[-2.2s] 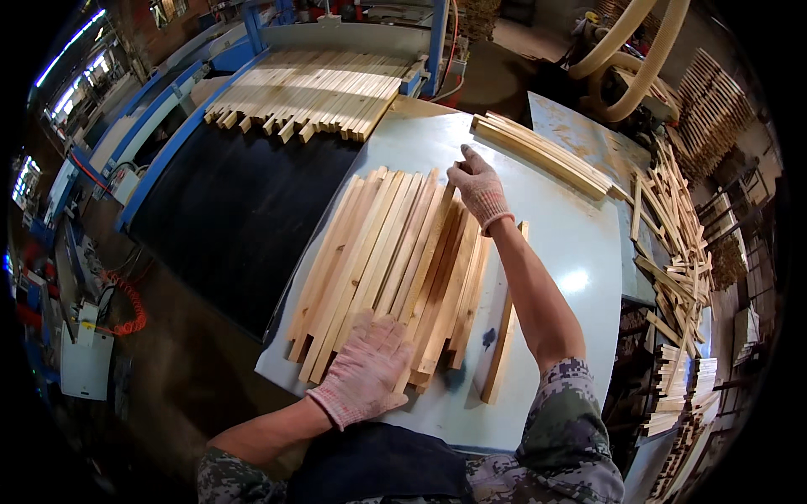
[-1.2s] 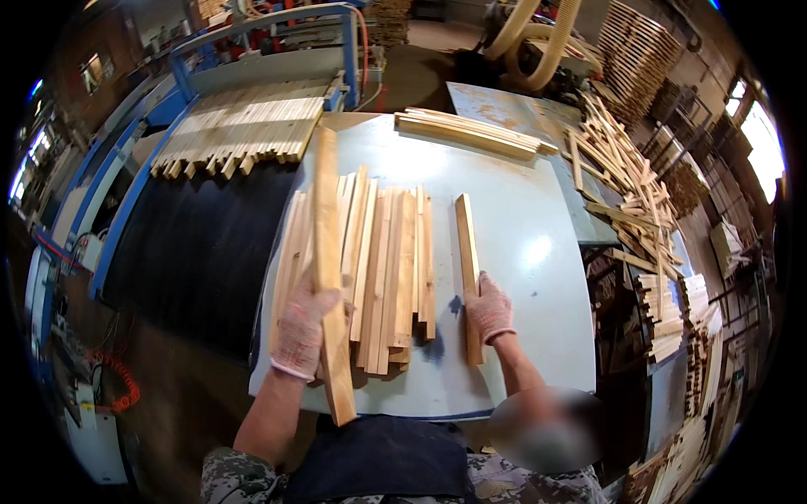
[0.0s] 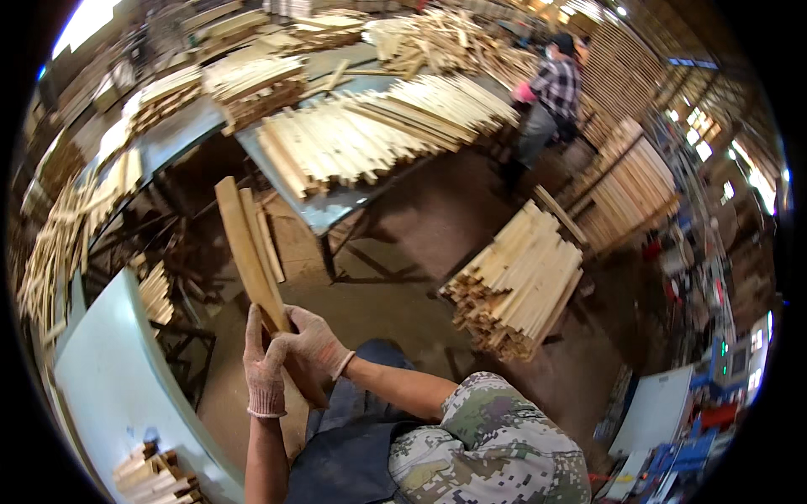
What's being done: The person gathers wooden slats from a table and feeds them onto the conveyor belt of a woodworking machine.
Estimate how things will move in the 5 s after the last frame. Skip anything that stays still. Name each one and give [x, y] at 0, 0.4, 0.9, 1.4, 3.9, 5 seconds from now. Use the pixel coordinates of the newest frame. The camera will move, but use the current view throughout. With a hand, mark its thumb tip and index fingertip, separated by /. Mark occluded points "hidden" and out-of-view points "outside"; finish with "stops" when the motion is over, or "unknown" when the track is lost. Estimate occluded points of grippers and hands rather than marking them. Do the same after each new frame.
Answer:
long wooden slat: [261, 287] [498, 262] [552, 307] hidden hidden hidden
wide wooden slat: hidden hidden hidden hidden [101, 222] [71, 235]
left hand: [280, 339]/[259, 306] [317, 339]/[315, 332] [313, 402]/[309, 403] [338, 370]/[338, 367] [108, 203]/[95, 222] [98, 223]/[97, 232]
right hand: [277, 330]/[274, 311] [492, 274]/[490, 274] [543, 308]/[545, 309] [558, 301]/[563, 304] [240, 190]/[242, 195] [163, 172]/[168, 172]

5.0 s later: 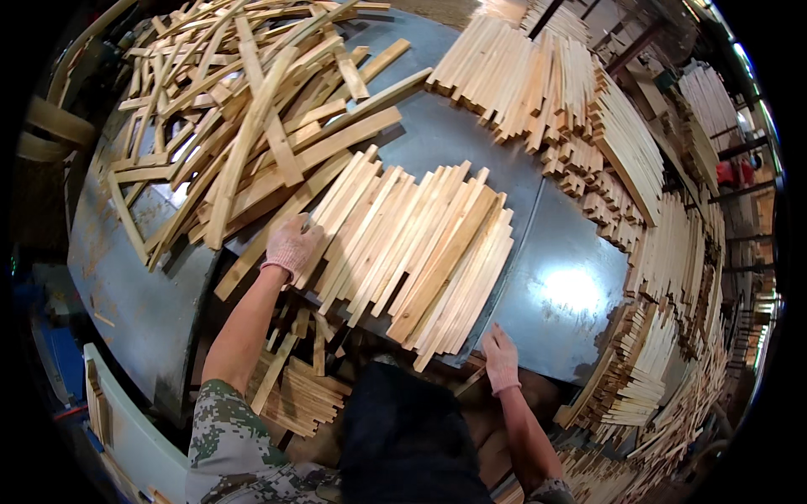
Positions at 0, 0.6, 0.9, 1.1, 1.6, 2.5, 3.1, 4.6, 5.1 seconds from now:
wide bundle of wooden slats: [403, 252] [438, 271] [441, 270] [445, 270] [447, 275] [406, 346] outside [201, 493] [196, 469]
left hand: [318, 226]/[305, 218] [366, 264]/[352, 245] [376, 261]/[348, 225] [375, 264]/[357, 231] [381, 273]/[370, 238] [338, 392]/[297, 333] outside [195, 497]/[185, 491] outside
right hand: [487, 336]/[492, 327] [512, 295]/[514, 301] [511, 295]/[515, 301] [503, 297]/[511, 302] [503, 301]/[510, 296] [516, 344]/[514, 314] [350, 490]/[326, 454] [204, 472]/[199, 456] [187, 461]/[182, 443]

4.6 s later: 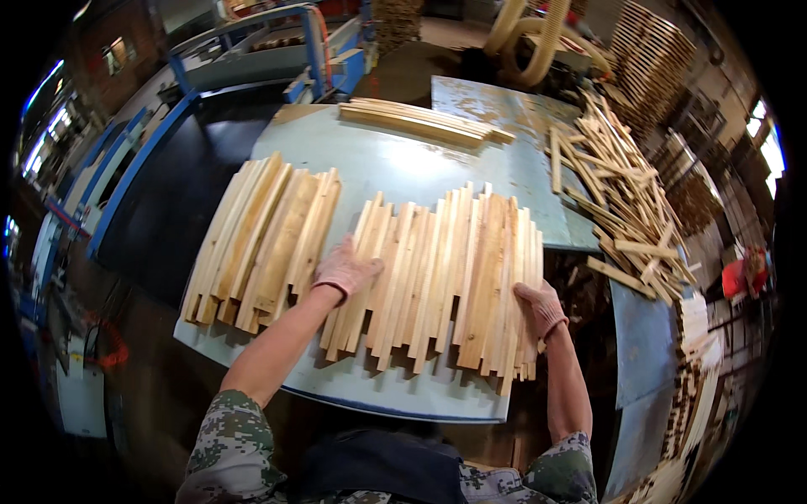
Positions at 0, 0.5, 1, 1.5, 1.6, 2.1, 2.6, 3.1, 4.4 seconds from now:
stack of wooden slats: [258, 242] [268, 244] [269, 249] [277, 252] [272, 251] [274, 248] [295, 248] [309, 250] [295, 253]
wide bundle of wooden slats: [439, 280] [415, 267] [404, 262] [408, 266] [402, 261] [303, 250] stops
left hand: [382, 265]/[345, 243] [232, 216]/[212, 199] [217, 239]/[219, 233] [226, 238]/[225, 230] [222, 240]/[220, 232] [227, 244]/[228, 229] [235, 259]/[232, 230] stops
right hand: [518, 287]/[517, 278] [504, 264]/[503, 254] [504, 251]/[528, 254] [513, 263]/[530, 270] [509, 261]/[529, 264] [273, 262]/[307, 225] [307, 248]/[330, 231] [330, 255]/[338, 257] [319, 262]/[323, 260]

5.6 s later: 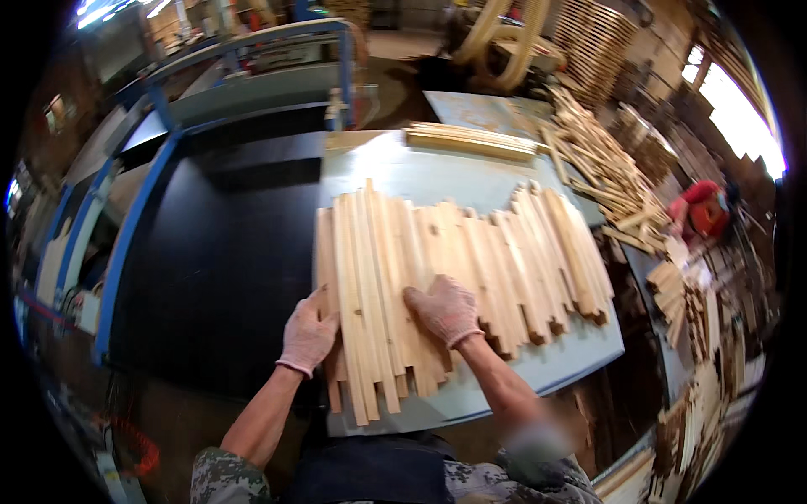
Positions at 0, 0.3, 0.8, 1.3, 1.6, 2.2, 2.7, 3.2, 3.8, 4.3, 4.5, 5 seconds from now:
stack of wooden slats: [376, 296] [268, 300] [170, 302] [139, 290] [126, 282] [139, 290] [137, 289] [146, 295] stops
wide bundle of wooden slats: [517, 265] [517, 265] [517, 265] [517, 265] [517, 265] [517, 265] [517, 265] [517, 265] [394, 287] [363, 287] [293, 288] [247, 297]
left hand: [340, 311]/[331, 289] [243, 317]/[237, 299] [151, 309]/[150, 303] [134, 297]/[121, 275] [143, 292]/[127, 265] [180, 313]/[162, 289] [168, 307]/[147, 282] [303, 322]/[294, 291] [325, 313]/[301, 278] [303, 306]/[274, 277] [239, 302]/[211, 280] [185, 305]/[164, 289]
right hand: [411, 292]/[437, 299] [301, 303]/[334, 304] [182, 309]/[203, 305] [152, 304]/[168, 299] [165, 295]/[178, 283] [167, 295]/[183, 282] [179, 322]/[188, 309] [501, 343]/[524, 333] [483, 333]/[497, 328] [431, 260]/[451, 269] [354, 280]/[368, 274] [275, 293]/[292, 282]

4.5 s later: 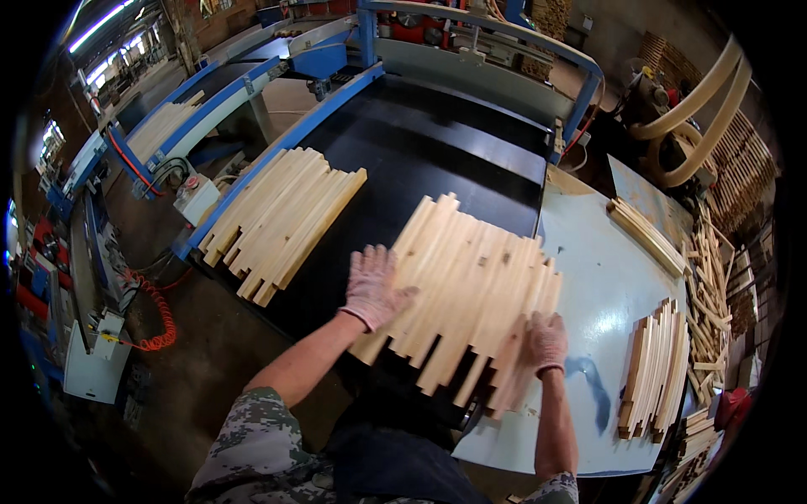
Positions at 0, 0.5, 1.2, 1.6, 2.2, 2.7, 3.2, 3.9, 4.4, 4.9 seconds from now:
wide bundle of wooden slats: [464, 296] [411, 282] [378, 263] stops
small pile of wooden slats: [653, 372] [653, 372] [653, 372] [653, 372] [643, 374] [615, 362] [588, 353] [603, 352] stops
single pale wooden slat: hidden hidden [668, 369] [669, 352] [610, 375] [583, 363] [513, 345] [538, 345] [472, 327] [472, 327]
small bunch of wooden slats: hidden hidden hidden hidden hidden hidden [558, 345] [558, 345] [459, 301] [456, 305]
left hand: [414, 289]/[389, 250] [334, 255]/[314, 226] [521, 360]/[527, 341] [598, 395]/[603, 369] [615, 386]/[603, 374] [590, 382]/[580, 364] [522, 354]/[504, 331] [528, 396]/[525, 363] [437, 394]/[429, 382] [403, 348]/[404, 337]
right hand: [529, 320]/[539, 320] [460, 300]/[475, 294] [651, 391]/[664, 389] [654, 393]/[660, 389] [679, 377]/[685, 376] [644, 376]/[653, 369] [593, 399]/[612, 376] [531, 419]/[560, 403] [462, 390]/[484, 366] [456, 397]/[474, 370]

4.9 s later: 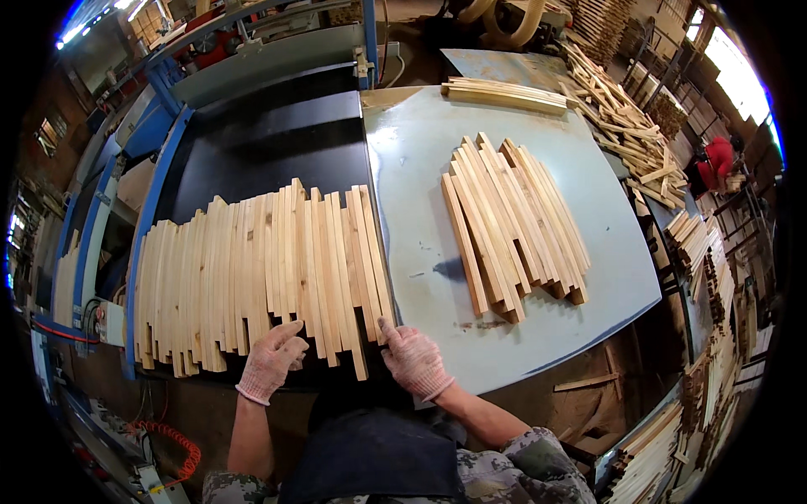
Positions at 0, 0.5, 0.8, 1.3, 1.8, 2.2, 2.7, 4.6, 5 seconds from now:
small bunch of wooden slats: [334, 271] [357, 268] [352, 261] [308, 104] [308, 104] [308, 104] [308, 104] hidden hidden
left hand: [299, 340]/[300, 328] [184, 334]/[182, 325] [145, 350]/[134, 343] [121, 324]/[105, 317] [157, 363]/[170, 355] [235, 388]/[254, 386] [304, 414]/[322, 416] [644, 389]/[636, 390] [659, 346]/[657, 350]
right hand: [387, 352]/[385, 318] [412, 264]/[424, 251] [379, 235]/[403, 245] [411, 232]/[424, 225] [417, 220]/[416, 215] [407, 231]/[409, 221] [402, 318]/[405, 304] [578, 442]/[579, 446] [591, 418]/[587, 419]

